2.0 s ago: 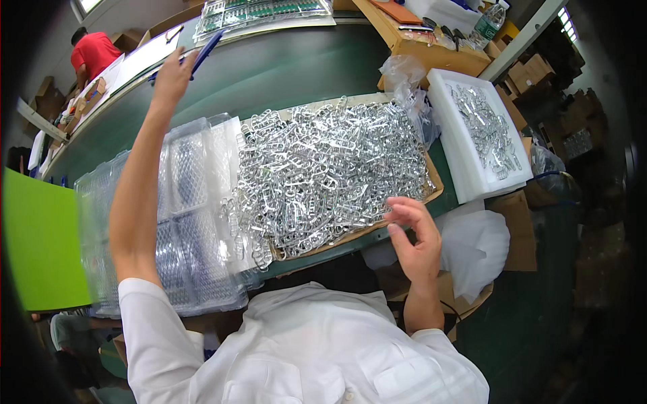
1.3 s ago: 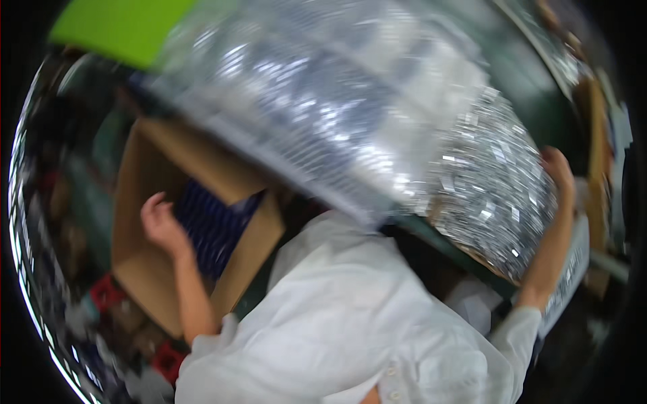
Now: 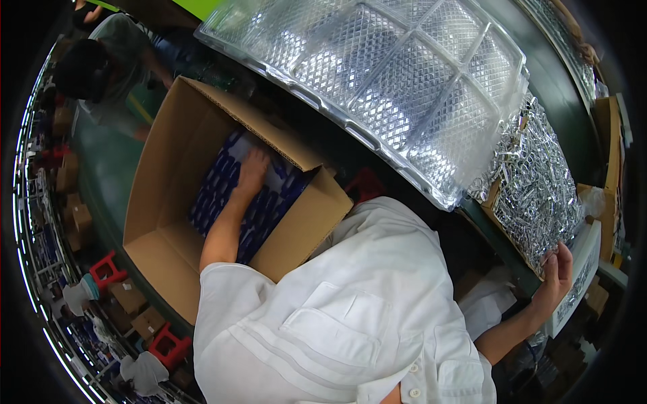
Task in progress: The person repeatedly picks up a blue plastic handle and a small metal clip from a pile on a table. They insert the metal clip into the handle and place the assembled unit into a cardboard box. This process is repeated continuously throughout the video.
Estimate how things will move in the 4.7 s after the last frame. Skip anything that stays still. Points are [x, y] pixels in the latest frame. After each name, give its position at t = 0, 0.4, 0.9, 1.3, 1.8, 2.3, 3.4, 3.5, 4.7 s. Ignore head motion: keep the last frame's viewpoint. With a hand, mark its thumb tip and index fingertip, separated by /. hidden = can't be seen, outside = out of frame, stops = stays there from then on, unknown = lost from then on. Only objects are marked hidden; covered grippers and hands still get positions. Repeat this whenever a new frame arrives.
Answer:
blue plastic handle: hidden hidden [326, 172] [439, 222] [441, 228] [448, 222] [432, 243] [432, 242] [510, 8]
small metal clip: hidden [534, 248] [532, 266] [523, 275] [514, 257] [503, 249] [518, 277] [518, 276] [570, 33]
left hand: [265, 163]/[270, 152] [251, 162]/[255, 147] [382, 187]/[405, 187] [467, 257]/[481, 243] [463, 253]/[479, 239] [475, 250]/[484, 238] [463, 275]/[501, 250] [464, 274]/[503, 250] [196, 88]/[194, 67]
right hand: [554, 258]/[558, 244] [532, 247]/[539, 227] [535, 260]/[542, 251] [513, 265]/[523, 264] [505, 250]/[514, 254] [501, 241]/[519, 233] [500, 265]/[522, 257] [502, 263]/[524, 255] [557, 116]/[551, 106]

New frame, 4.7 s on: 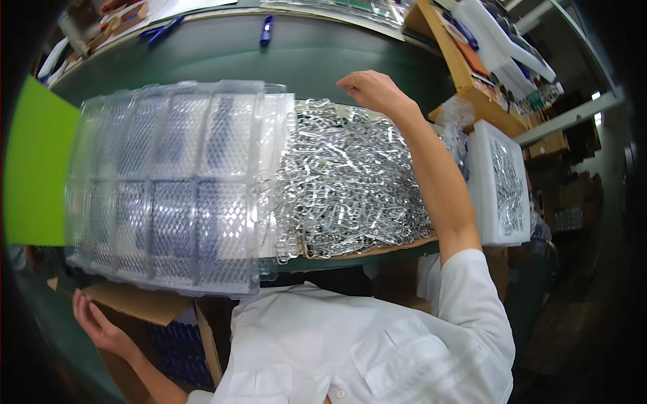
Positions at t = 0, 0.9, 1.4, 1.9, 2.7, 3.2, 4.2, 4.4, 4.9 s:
blue plastic handle: hidden hidden hidden hidden [242, 275] [318, 270] [324, 261] [318, 259] [325, 298]
small metal clip: hidden [409, 131] [387, 262] [386, 271] [360, 304] [321, 297] [318, 285] [314, 284] [334, 313]
left hand: [90, 305]/[81, 292] [208, 301]/[196, 293] [188, 300]/[182, 296] [173, 300]/[172, 292] [242, 326]/[241, 294] [305, 310]/[315, 287] [312, 291]/[317, 288] [311, 286]/[315, 281] [307, 336]/[312, 303]
right hand: [352, 92]/[343, 87] [421, 132]/[412, 118] [398, 265]/[398, 256] [394, 273]/[399, 263] [369, 299]/[380, 291] [334, 287]/[342, 286] [324, 281]/[333, 266] [324, 278]/[331, 265] [347, 308]/[361, 305]

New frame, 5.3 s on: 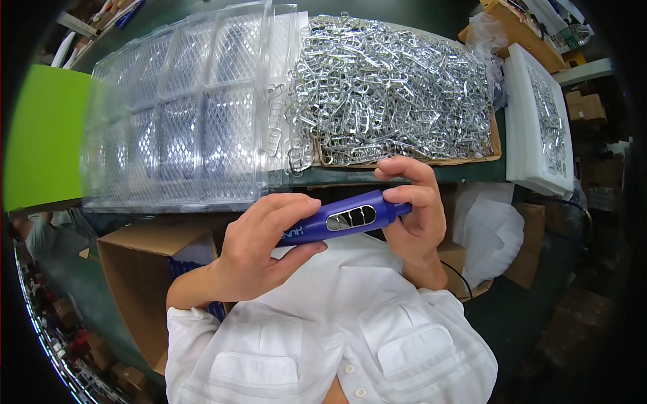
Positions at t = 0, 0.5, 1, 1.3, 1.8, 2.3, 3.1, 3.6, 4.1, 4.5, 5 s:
blue plastic handle: [342, 219] outside outside stops
blue plastic handle: hidden hidden hidden hidden hidden hidden hidden [166, 282] [335, 214] [346, 211] [350, 197]
small metal clip: [351, 217] outside hidden hidden hidden hidden hidden hidden hidden hidden hidden
small metal clip: hidden hidden hidden hidden hidden hidden [486, 122] [406, 162] [349, 208] [345, 212] [346, 203]
left hand: [315, 244]/[317, 199] outside [51, 171]/[44, 149] [134, 279]/[129, 273] [179, 252]/[177, 252] [181, 248]/[174, 245] [192, 254]/[188, 246] [142, 289]/[158, 257] [316, 243]/[335, 206] [318, 237]/[338, 202] [325, 221]/[337, 203]
right hand: [377, 202]/[388, 189] [416, 181]/[428, 168] [410, 18]/[402, 8] [348, 10]/[350, 8] [352, 14]/[351, 12] [346, 16]/[347, 12] [469, 125]/[471, 110] [411, 167]/[415, 152] [357, 208]/[363, 203] [345, 203]/[353, 202] [345, 197]/[355, 165]

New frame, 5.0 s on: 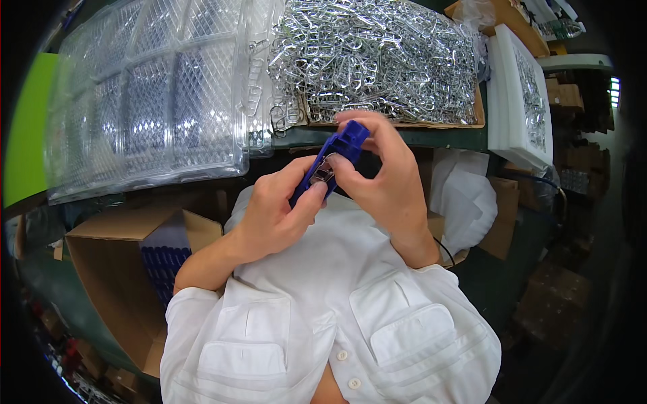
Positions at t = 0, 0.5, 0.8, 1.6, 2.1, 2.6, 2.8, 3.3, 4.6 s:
blue plastic handle: [329, 165] [321, 152] [342, 191] [286, 133] outside outside outside outside hidden
small metal clip: [325, 171] [316, 152] [344, 180] [296, 126] outside outside outside hidden hidden
small metal clip: hidden hidden hidden hidden hidden hidden hidden outside [452, 96]
left hand: [316, 184]/[327, 165] [320, 170]/[324, 164] [314, 228]/[327, 175] [278, 138]/[291, 76] unknown
right hand: [338, 157]/[350, 122] [329, 151]/[341, 130] [366, 180]/[387, 162] [391, 157]/[416, 145] [449, 113]/[463, 93] outside outside outside [463, 104]/[469, 89]

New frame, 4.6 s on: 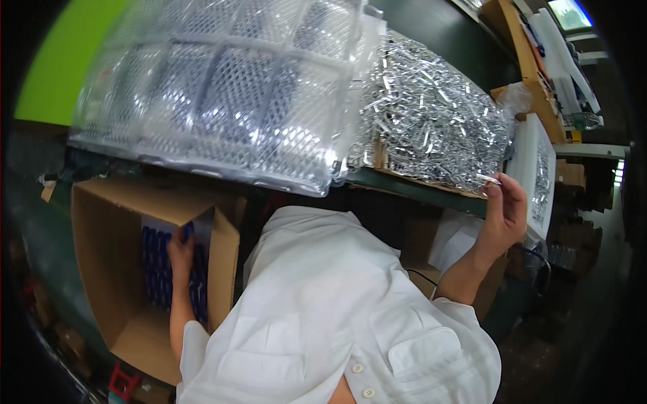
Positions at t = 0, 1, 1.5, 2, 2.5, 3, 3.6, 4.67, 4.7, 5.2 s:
blue plastic handle: hidden hidden [247, 200] [349, 208] [353, 203] [347, 197] [348, 231] outside stops
small metal clip: [489, 179] [440, 186] [437, 211] [407, 226] [394, 216] [388, 213] [419, 236] outside outside hidden
left hand: [194, 234]/[189, 222] [159, 224]/[162, 219] [276, 246]/[280, 210] [370, 241]/[384, 222] [373, 226]/[380, 213] [376, 213]/[375, 221] [368, 256]/[395, 214] outside outside [141, 265]/[138, 257]
right hand: [496, 187]/[503, 177] [451, 185]/[459, 173] [442, 204]/[452, 198] [410, 217]/[418, 214] [409, 200]/[429, 185] [390, 206]/[406, 192] [418, 228]/[436, 220] [504, 143]/[508, 132] [506, 125]/[508, 113] [433, 53]/[424, 45]

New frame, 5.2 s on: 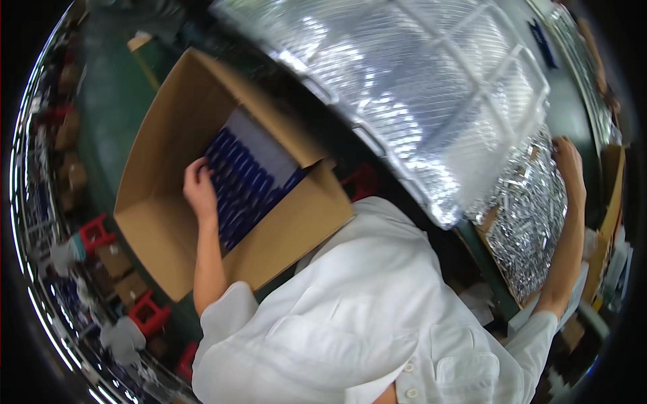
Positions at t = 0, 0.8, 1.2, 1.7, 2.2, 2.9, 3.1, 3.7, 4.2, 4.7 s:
blue plastic handle: hidden hidden hidden [219, 163] [360, 216] [469, 270] [469, 265] [479, 264] [483, 282] [480, 284]
small metal clip: hidden [583, 239] [530, 253] [515, 250] [525, 278] [484, 280] [480, 273] [475, 264] [479, 275] [484, 287]
left hand: [204, 167]/[204, 158] [311, 164]/[307, 155] [282, 162]/[283, 149] [212, 155]/[228, 149] [355, 200]/[386, 180] [449, 277]/[473, 267] [453, 272]/[472, 265] [467, 265]/[459, 262] [461, 281]/[472, 270] [454, 287]/[488, 271]
right hand: [558, 152]/[555, 141] [588, 250]/[590, 224] [532, 261]/[540, 238] [517, 257]/[520, 243] [525, 284]/[537, 281] [495, 282]/[502, 287] [491, 273]/[498, 282] [486, 265]/[500, 256] [491, 282]/[510, 278] [492, 285]/[516, 279]

